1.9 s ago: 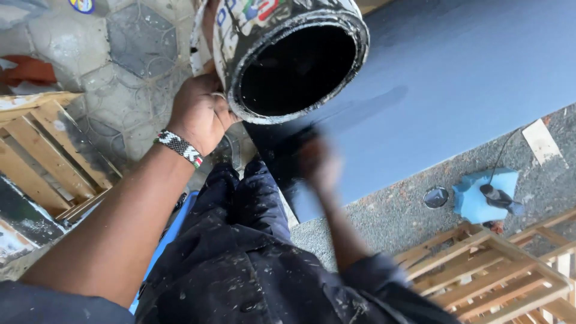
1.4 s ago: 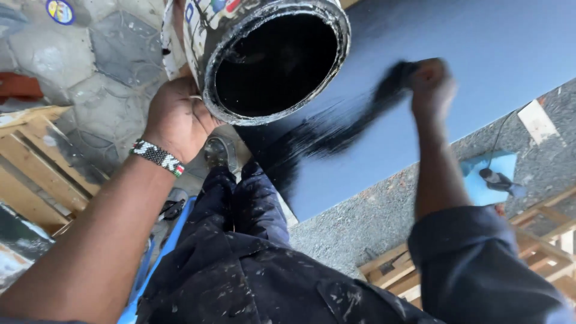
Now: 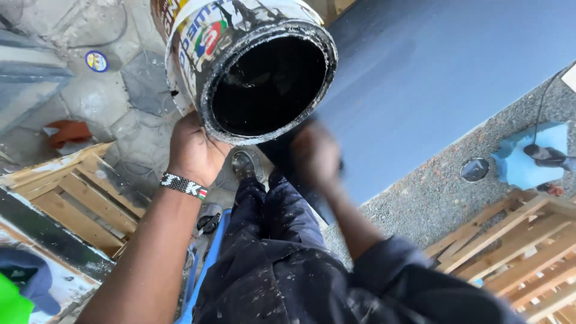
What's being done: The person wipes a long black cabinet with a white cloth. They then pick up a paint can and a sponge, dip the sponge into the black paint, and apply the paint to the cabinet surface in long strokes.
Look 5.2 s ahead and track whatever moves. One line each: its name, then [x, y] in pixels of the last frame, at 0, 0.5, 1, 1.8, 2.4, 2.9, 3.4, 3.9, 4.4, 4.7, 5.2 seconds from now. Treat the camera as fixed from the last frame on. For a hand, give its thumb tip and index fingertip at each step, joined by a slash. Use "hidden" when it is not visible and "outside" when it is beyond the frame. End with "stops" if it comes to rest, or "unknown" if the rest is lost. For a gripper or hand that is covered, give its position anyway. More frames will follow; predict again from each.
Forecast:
open wood-finish paint can: [248, 61] [234, 67] [248, 81] [259, 148] [277, 181] [257, 179] [250, 173] [201, 73] [227, 26] stops
black paint-soaked sponge: [299, 135] [401, 40] [328, 139] [268, 205] [269, 215] [270, 224] [257, 228] [345, 119] [332, 79] [302, 127] [248, 170]
left hand: [210, 104]/[228, 91] [205, 118]/[213, 100] [211, 121]/[227, 110] [215, 191]/[224, 182] [217, 219]/[235, 201] [211, 215]/[222, 208] [206, 212]/[220, 202] [174, 128]/[180, 127] [186, 78]/[194, 49] [187, 73]/[197, 52] [181, 69]/[189, 49]
right hand: [309, 134]/[307, 138] [408, 42]/[407, 38] [326, 151]/[328, 146] [276, 223]/[281, 193] [274, 206]/[276, 191] [280, 224]/[282, 211] [275, 224]/[268, 213] [358, 116]/[354, 109] [334, 90]/[332, 86] [306, 126]/[305, 126] [259, 169]/[258, 164]

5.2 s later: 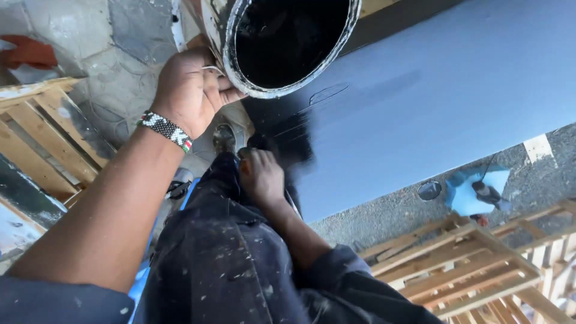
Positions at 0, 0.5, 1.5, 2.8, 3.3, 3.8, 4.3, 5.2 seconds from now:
open wood-finish paint can: [279, 31] [284, 42] [271, 39] [229, 29] [242, 18] [227, 9] [165, 104] [346, 311]
black paint-soaked sponge: [245, 160] [285, 137] [389, 73] [358, 60] [339, 64] [316, 62] [250, 173] outside
left hand: [220, 60]/[231, 41] [226, 61]/[237, 45] [223, 59]/[235, 40] [183, 74]/[193, 51] [198, 74]/[208, 52] [181, 72]/[192, 52] [134, 146]/[141, 139] [303, 306]/[308, 300]
right hand: [256, 162]/[256, 156] [294, 138]/[290, 133] [385, 81]/[386, 75] [363, 66]/[361, 58] [344, 68]/[340, 68] [321, 64]/[315, 58] [239, 186]/[250, 172] outside

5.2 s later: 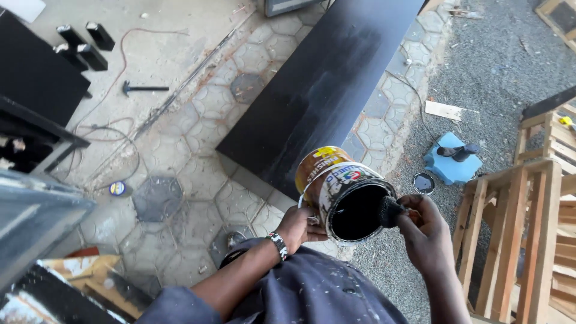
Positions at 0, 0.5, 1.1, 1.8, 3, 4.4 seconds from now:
open wood-finish paint can: [344, 192] [393, 211] [408, 205] [416, 210] [407, 201] [343, 104]
black paint-soaked sponge: [392, 212] [425, 241] [411, 224] hidden [417, 239] [422, 97]
left hand: [317, 210]/[322, 213] [366, 232]/[372, 230] [375, 230]/[379, 225] [382, 233]/[387, 230] [384, 224]/[386, 223] [339, 130]/[338, 127]
right hand: [400, 218]/[398, 206] [430, 248]/[429, 238] [423, 231]/[417, 221] [404, 217]/[404, 214] [429, 240]/[421, 225] [428, 94]/[423, 92]

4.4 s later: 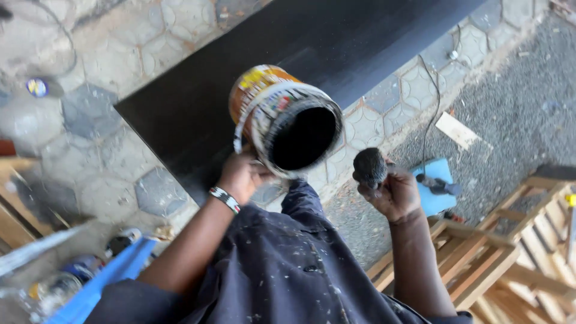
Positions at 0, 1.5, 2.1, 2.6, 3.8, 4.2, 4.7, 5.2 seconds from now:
open wood-finish paint can: [284, 121] [273, 71] [272, 68] [271, 65] [261, 56] [241, 65] [242, 89] [272, 126]
black paint-soaked sponge: [370, 167] [400, 67] [307, 131] [297, 137] [385, 60] [256, 147] [318, 152] [283, 154]
left hand: [262, 154]/[267, 147] [257, 103]/[257, 89] [249, 96]/[259, 90] [248, 95]/[260, 92] [245, 84]/[257, 79] [221, 98]/[230, 91] [221, 125]/[221, 120] [246, 160]/[246, 160]
right hand: [379, 167]/[374, 162] [401, 74]/[397, 68] [309, 138]/[305, 140] [301, 140]/[298, 141] [376, 68]/[375, 66] [259, 145]/[258, 143] [316, 157]/[312, 145] [290, 164]/[288, 141]

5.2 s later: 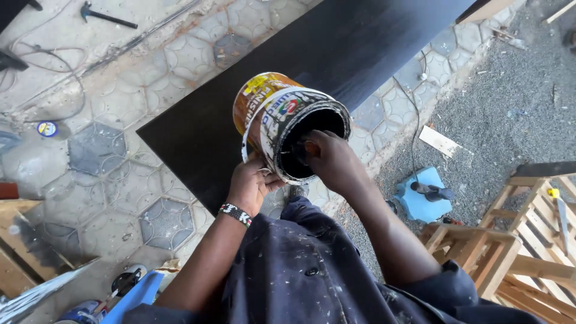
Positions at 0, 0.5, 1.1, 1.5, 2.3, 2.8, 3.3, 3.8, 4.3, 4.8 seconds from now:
open wood-finish paint can: [291, 127] [304, 137] [303, 138] [293, 133] [296, 124] [268, 80] [264, 61] [256, 72] [260, 68] [257, 72]
black paint-soaked sponge: [302, 149] [302, 154] [302, 159] [303, 163] [316, 156] [343, 101] [307, 111] [332, 99] [260, 167] [308, 116]
left hand: [269, 158]/[269, 159] [273, 170]/[277, 165] [272, 172]/[277, 164] [268, 165]/[270, 166] [275, 153]/[276, 150] [263, 117]/[261, 112] [247, 81]/[248, 76] [237, 92]/[240, 83] [243, 87]/[242, 77] [236, 87]/[244, 84]
right hand: [310, 157]/[305, 138] [296, 151]/[288, 135] [308, 163]/[298, 146] [312, 163]/[308, 151] [321, 144]/[318, 143] [350, 100]/[343, 94] [311, 116]/[311, 113] [333, 103]/[330, 104] [264, 166]/[265, 163] [311, 111]/[313, 119]

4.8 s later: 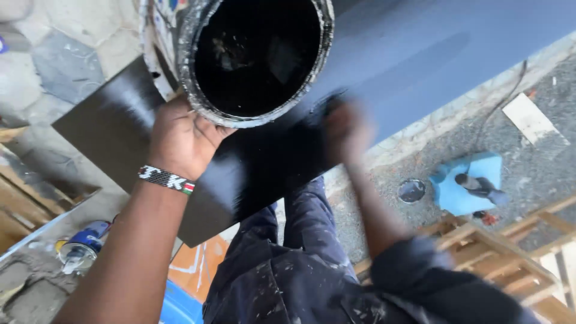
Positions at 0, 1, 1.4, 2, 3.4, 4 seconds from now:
open wood-finish paint can: [243, 47] [227, 30] [218, 13] outside [272, 272] [255, 309]
black paint-soaked sponge: [335, 110] [309, 104] [334, 83] [423, 23] hidden [287, 257]
left hand: [196, 82]/[216, 72] [183, 68]/[206, 59] [184, 67]/[204, 47] [141, 66]/[168, 48] [214, 297]/[225, 279] outside/[213, 316]
right hand: [341, 104]/[341, 116] [308, 109]/[309, 119] [337, 83]/[334, 93] [424, 24]/[428, 19] [294, 221]/[301, 200] [294, 259]/[296, 254]

